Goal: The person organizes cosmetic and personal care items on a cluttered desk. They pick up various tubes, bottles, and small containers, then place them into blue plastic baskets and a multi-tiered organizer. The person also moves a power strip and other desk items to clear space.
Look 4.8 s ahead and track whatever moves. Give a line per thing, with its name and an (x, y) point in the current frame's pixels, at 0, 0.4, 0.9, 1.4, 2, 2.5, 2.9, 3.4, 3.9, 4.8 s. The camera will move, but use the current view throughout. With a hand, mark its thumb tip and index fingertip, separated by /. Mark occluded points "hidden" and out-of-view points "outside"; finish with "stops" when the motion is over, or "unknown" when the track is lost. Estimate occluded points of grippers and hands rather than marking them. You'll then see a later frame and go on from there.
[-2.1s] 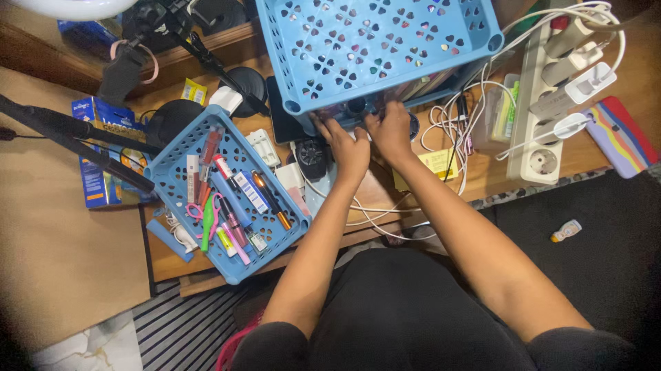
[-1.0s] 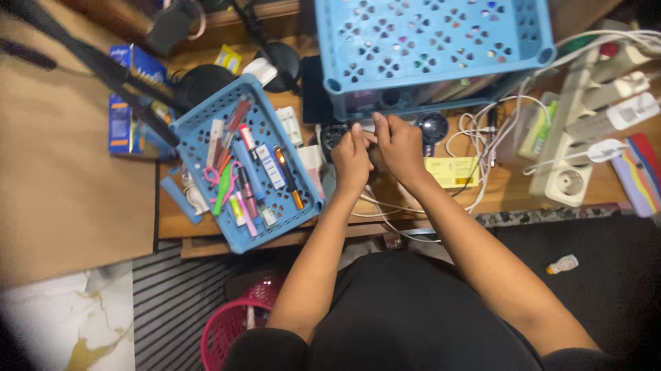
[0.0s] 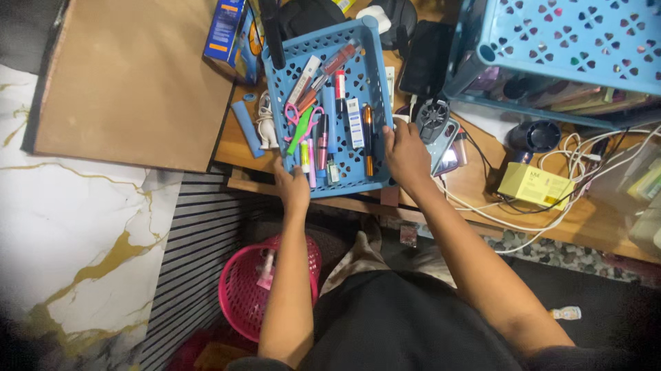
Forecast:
small blue and white box: (354, 123) (354, 123) (344, 104) (387, 95) (481, 134) (485, 126) (500, 109) (495, 121) stops
yellow box: (537, 187) (537, 187) (537, 187) (537, 187) (537, 187) (537, 187) (537, 187) (537, 187) (537, 187) (575, 162)
left hand: (297, 167)/(281, 158) (332, 165)/(319, 148) (349, 125)/(337, 114) (387, 99)/(370, 77) (490, 143)/(496, 123) (492, 142)/(505, 110) (541, 125)/(551, 113) outside outside (533, 178)/(560, 134)
right hand: (387, 128)/(394, 123) (395, 152)/(404, 134) (423, 175)/(429, 152) (503, 171)/(501, 141) (513, 166)/(515, 131) (498, 155)/(513, 118) (545, 160)/(560, 118) outside outside outside

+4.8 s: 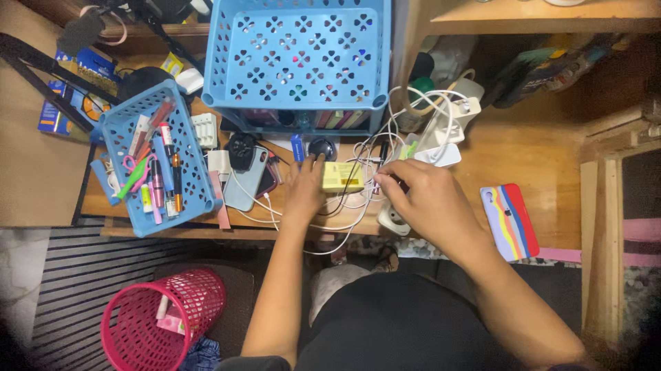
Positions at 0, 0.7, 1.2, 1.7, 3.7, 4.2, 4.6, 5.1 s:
yellow box: (342, 176) (260, 94) (264, 70) (309, 52) hidden hidden hidden hidden
left hand: (318, 195)/(322, 156) (239, 125)/(225, 73) (241, 81)/(237, 25) (238, 82)/(236, 23) (572, 6)/outside (287, 110)/(283, 91) (128, 121)/(141, 133) (152, 202)/(153, 203)
right hand: (380, 179)/(384, 173) (292, 146)/(302, 108) (264, 119)/(289, 69) (327, 156)/(382, 74) unknown

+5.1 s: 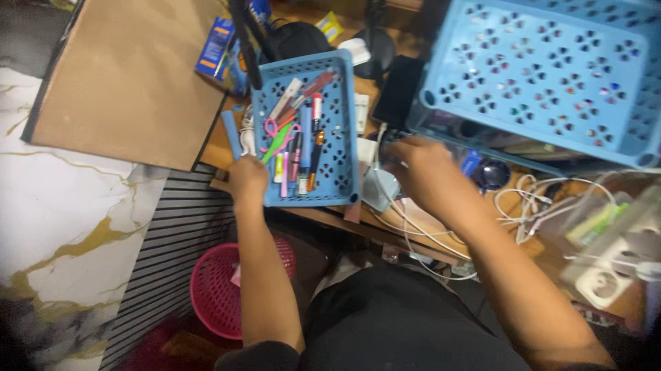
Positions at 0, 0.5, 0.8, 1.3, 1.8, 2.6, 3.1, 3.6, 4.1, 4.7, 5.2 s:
short pink lip tint: (318, 83) (318, 83) (298, 83) (292, 70) (390, 109) (429, 130) (425, 125) (459, 120) (472, 111) (468, 58) (459, 68)
lip gloss with square white cap: (286, 98) (286, 98) (275, 82) (281, 84) (357, 114) (417, 125) (411, 119) (446, 110) (453, 106) (409, 93) (435, 87)
lip gloss with silver cap: (292, 108) (292, 108) (280, 94) (281, 89) (346, 109) (405, 127) (399, 121) (434, 108) (441, 106) (401, 102) (418, 100)
left hand: (258, 161)/(256, 161) (286, 113)/(285, 106) (292, 114)/(288, 102) (299, 115)/(287, 90) (360, 124)/(365, 118) (410, 150)/(405, 140) (408, 145)/(402, 133) (432, 142)/(427, 127) (438, 134)/(433, 120) (390, 96)/(394, 81) (409, 94)/(409, 82)
right hand: (390, 165)/(386, 149) (315, 118)/(307, 97) (316, 101)/(316, 83) (310, 97)/(316, 67) (402, 126)/(414, 99) (460, 126)/(468, 136) (470, 123)/(479, 126) (456, 126)/(458, 110) (457, 126)/(473, 100) (457, 72)/(472, 44) (444, 84)/(459, 57)

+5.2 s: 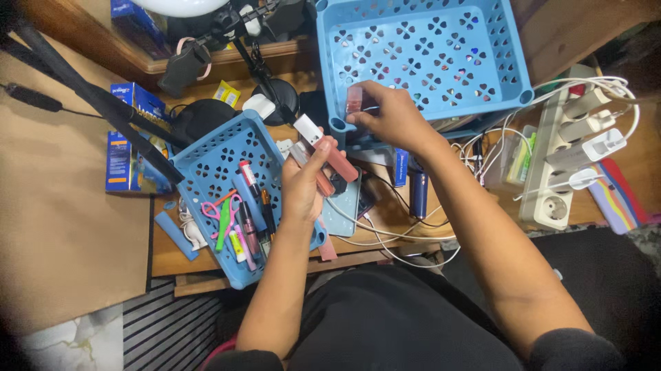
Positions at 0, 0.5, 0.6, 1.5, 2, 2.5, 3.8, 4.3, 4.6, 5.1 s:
lip gloss with square white cap: (325, 147) (332, 142) (339, 141) (415, 80) (372, 91) (362, 97) (364, 85) (347, 87) (355, 87) (357, 86)
lip gloss with silver cap: (312, 170) (317, 165) (322, 164) (326, 146) (308, 118) (321, 64) (349, 85) (336, 92) (342, 87) (344, 88)
left hand: (323, 144)/(321, 131) (331, 144)/(326, 130) (340, 142)/(335, 131) (326, 126)/(335, 117) (300, 99)/(310, 88) (320, 69)/(319, 46) (341, 103)/(345, 66) (344, 110)/(338, 61) (342, 111)/(340, 60) (349, 116)/(342, 54)
right hand: (351, 120)/(352, 92) (370, 123)/(379, 84) (376, 140)/(376, 107) (406, 93)/(421, 63) (370, 101)/(372, 78) (362, 112)/(361, 86) (349, 112)/(351, 82) (346, 114)/(344, 77) (346, 114)/(345, 87) (352, 115)/(348, 88)

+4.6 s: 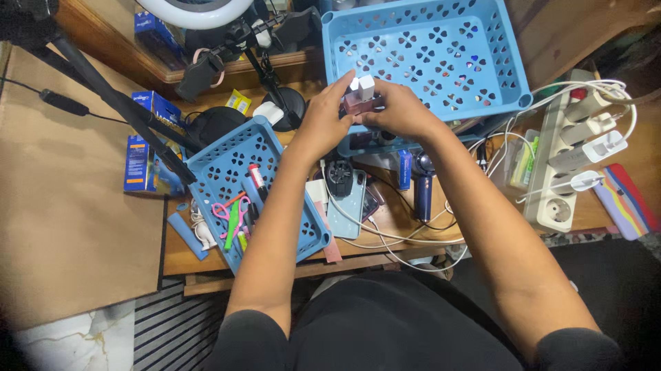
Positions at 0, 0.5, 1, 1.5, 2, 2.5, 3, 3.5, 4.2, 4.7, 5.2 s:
lip gloss with square white cap: (365, 95) (367, 93) (369, 97) (369, 97) (369, 97) (369, 97) (369, 97) (369, 97) (369, 97) (370, 74) (435, 55)
lip gloss with silver cap: (352, 95) (354, 95) (346, 107) (346, 107) (346, 107) (346, 107) (346, 107) (346, 107) hidden hidden hidden
black tube with red and white end: (257, 180) (257, 180) (257, 180) (257, 180) (257, 180) (272, 182) (268, 178) (322, 152) (517, 64) (506, 74) (449, 75)
left hand: (352, 118)/(351, 70) (359, 123)/(353, 65) (326, 133)/(311, 78) (284, 169)/(266, 133) (248, 225)/(234, 215) (257, 243)/(238, 235) (245, 243)/(231, 237) (316, 169)/(307, 156) (389, 88)/(380, 51) (381, 81)/(379, 52) (441, 65)/(448, 25)
right hand: (356, 121)/(356, 96) (362, 122)/(359, 96) (363, 133)/(369, 77) (330, 143)/(326, 133) (299, 206)/(290, 198) (273, 191)/(271, 170) (268, 191)/(267, 166) (322, 158)/(325, 138) (511, 72)/(513, 50) (496, 85)/(502, 69) (450, 83)/(445, 65)

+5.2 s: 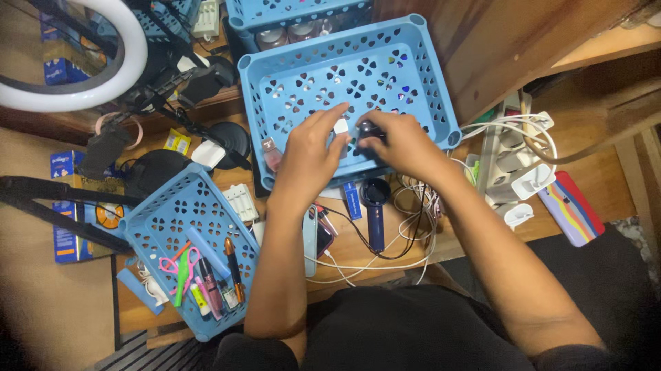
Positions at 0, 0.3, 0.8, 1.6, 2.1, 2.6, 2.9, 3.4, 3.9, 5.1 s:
small blue and white box: (352, 200) (352, 200) (352, 200) (352, 200) (352, 200) (337, 209) (340, 197) (348, 209) (330, 157) (337, 125)
lip gloss with square white cap: (340, 130) (343, 135) (339, 81) (325, 96) stops
lip gloss with silver cap: hidden hidden (339, 92) (326, 109) stops
black tube with red and white end: (368, 131) (359, 130) (352, 86) (337, 100) (337, 100) (337, 100) (337, 100) (337, 100) (337, 100) hidden
left hand: (348, 138)/(346, 102) (350, 150)/(343, 114) (342, 106)/(335, 90) (335, 130)/(315, 94) (338, 176)/(335, 148) (344, 213)/(329, 205) (354, 208)/(346, 195) (362, 229)/(350, 212) (337, 176)/(321, 151) (338, 145)/(298, 105)
right hand: (367, 143)/(361, 124) (358, 143)/(357, 125) (352, 100)/(356, 88) (358, 121)/(357, 83) (362, 156)/(363, 130) (346, 206)/(344, 192) (350, 245)/(344, 231) (381, 243)/(379, 220) (343, 184)/(341, 163) (338, 148)/(346, 110)

